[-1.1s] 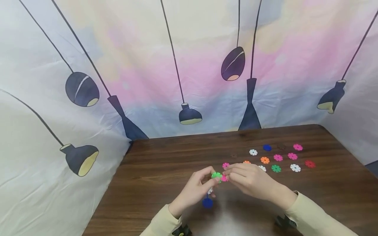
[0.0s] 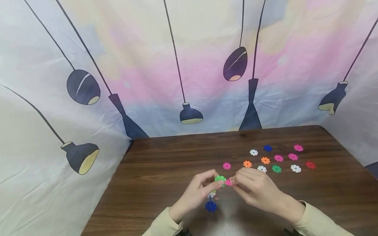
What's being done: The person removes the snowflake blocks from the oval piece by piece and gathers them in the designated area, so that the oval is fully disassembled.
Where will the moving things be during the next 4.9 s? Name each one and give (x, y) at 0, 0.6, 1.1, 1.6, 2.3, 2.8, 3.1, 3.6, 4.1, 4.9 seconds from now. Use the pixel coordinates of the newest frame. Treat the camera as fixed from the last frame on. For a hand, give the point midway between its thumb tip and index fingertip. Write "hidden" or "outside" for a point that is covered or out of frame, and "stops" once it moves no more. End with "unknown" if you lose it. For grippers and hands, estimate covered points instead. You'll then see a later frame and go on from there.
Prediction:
pink snowflake block: (229, 182) (235, 185) (241, 189) (288, 151) (308, 131) (301, 140) (271, 163) (262, 186) (258, 186) (259, 187)
light green snowflake block: (220, 180) (225, 184) (229, 187) (204, 172) (202, 170) (203, 171) (203, 171) (204, 171) stops
yellow snowflake block: (213, 192) (219, 194) (209, 189) (200, 184) (199, 182) (199, 182) (199, 182) (200, 183) stops
white snowflake block: (212, 195) (216, 198) (207, 193) (198, 188) (197, 186) (197, 186) (197, 186) (198, 187) stops
joined blue snowflake blocks: (211, 205) (218, 209) (219, 208) (201, 197) (200, 194) (200, 194) (201, 194) (201, 195) stops
left hand: (219, 185) (223, 188) (225, 191) (202, 176) (200, 173) (200, 173) (200, 173) (202, 174) stops
right hand: (228, 186) (231, 188) (239, 190) (281, 154) (303, 133) (298, 142) (266, 164) (257, 185) (254, 185) (253, 182)

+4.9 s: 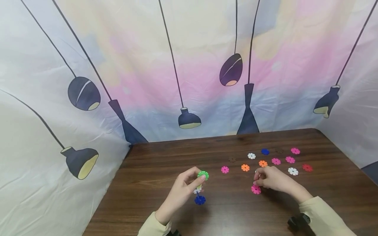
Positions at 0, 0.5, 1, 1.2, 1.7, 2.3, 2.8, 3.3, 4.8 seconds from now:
light green snowflake block: (203, 175) (206, 173) (213, 173) (217, 176) (220, 180) (225, 173) (226, 175) (228, 177) (233, 182)
yellow snowflake block: (200, 187) (202, 183) (207, 182) (211, 185) (214, 189) (219, 178) (220, 178) (220, 181) (219, 184)
white snowflake block: (197, 191) (200, 188) (204, 186) (207, 187) (209, 185) (212, 181) (211, 180) (211, 181) (210, 182)
joined blue snowflake blocks: (200, 199) (202, 198) (201, 195) (203, 197) (204, 200) (210, 198) hidden hidden (204, 186)
left hand: (201, 179) (203, 176) (208, 174) (212, 178) (214, 183) (217, 181) (217, 180) (218, 183) (217, 186)
right hand: (251, 184) (243, 171) (229, 169) (224, 174) (221, 182) (224, 174) (222, 177) (219, 180) (223, 186)

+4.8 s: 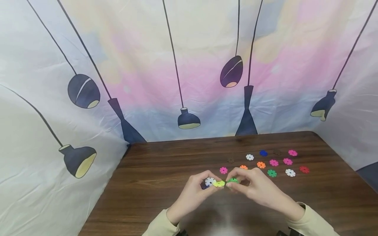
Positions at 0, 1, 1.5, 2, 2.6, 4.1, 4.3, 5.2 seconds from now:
light green snowflake block: (233, 182) (237, 174) (240, 180) stops
yellow snowflake block: (219, 184) (214, 175) (214, 175) (214, 175) (214, 175) (217, 180) (217, 180) (224, 177)
white snowflake block: (210, 182) (205, 175) (205, 176) (205, 175) (205, 176) (209, 180) (209, 179) (217, 178)
joined blue snowflake blocks: (204, 186) hidden hidden hidden hidden hidden hidden (212, 194)
left hand: (217, 186) (210, 177) (209, 177) (209, 177) (209, 177) (211, 181) (211, 181) (216, 180)
right hand: (223, 186) (233, 176) (235, 181) (235, 182) (234, 181) (223, 177) (221, 179) (224, 180)

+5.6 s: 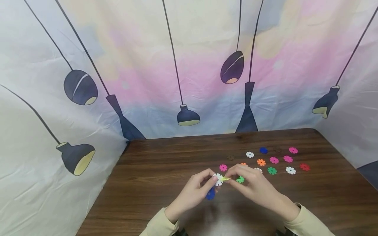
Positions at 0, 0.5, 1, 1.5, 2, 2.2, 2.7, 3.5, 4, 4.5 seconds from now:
yellow snowflake block: (226, 179) (226, 182) (228, 182) (230, 186) (234, 190) (235, 190) (281, 156) (273, 178) (273, 184) (274, 187)
white snowflake block: (219, 180) (219, 182) (221, 182) (223, 186) (226, 190) (227, 190) (197, 168) (199, 169) stops
joined blue snowflake blocks: (211, 193) (211, 196) (212, 196) (214, 200) (217, 204) (218, 204) (191, 183) (192, 185) stops
left hand: (214, 181) (216, 184) (217, 184) (219, 188) (221, 193) (220, 192) (192, 170) (194, 171) stops
right hand: (222, 182) (224, 186) (226, 186) (230, 191) (234, 193) (236, 194) (276, 160) (267, 177) (268, 184) (270, 185)

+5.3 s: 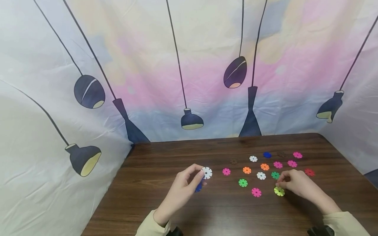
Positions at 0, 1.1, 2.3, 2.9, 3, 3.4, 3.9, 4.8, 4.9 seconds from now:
white snowflake block: (207, 173) (218, 185) (226, 183) (227, 186) (228, 187) (232, 191) (241, 187) (243, 152) (242, 153)
joined blue snowflake blocks: (199, 187) (211, 191) (212, 188) (214, 187) (215, 189) (222, 193) (223, 192) (198, 184) (198, 184)
left hand: (202, 174) (212, 185) (218, 190) (216, 190) (217, 193) (218, 198) (215, 197) (197, 185) (197, 186)
right hand: (274, 186) (231, 180) (224, 184) (226, 190) (227, 191) (231, 195) (245, 186) (240, 154) (239, 155)

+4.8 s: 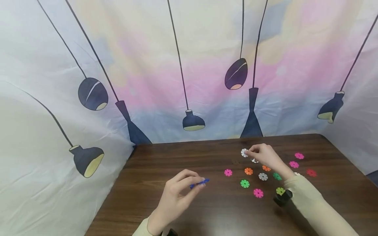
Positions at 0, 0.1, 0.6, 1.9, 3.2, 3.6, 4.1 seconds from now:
joined blue snowflake blocks: (200, 184) (200, 184) (201, 184) (205, 185) (206, 184) stops
left hand: (200, 185) (200, 185) (201, 185) (204, 187) (205, 187) stops
right hand: (242, 155) (241, 155) (241, 160) (243, 155) (229, 157) (223, 172) (215, 188)

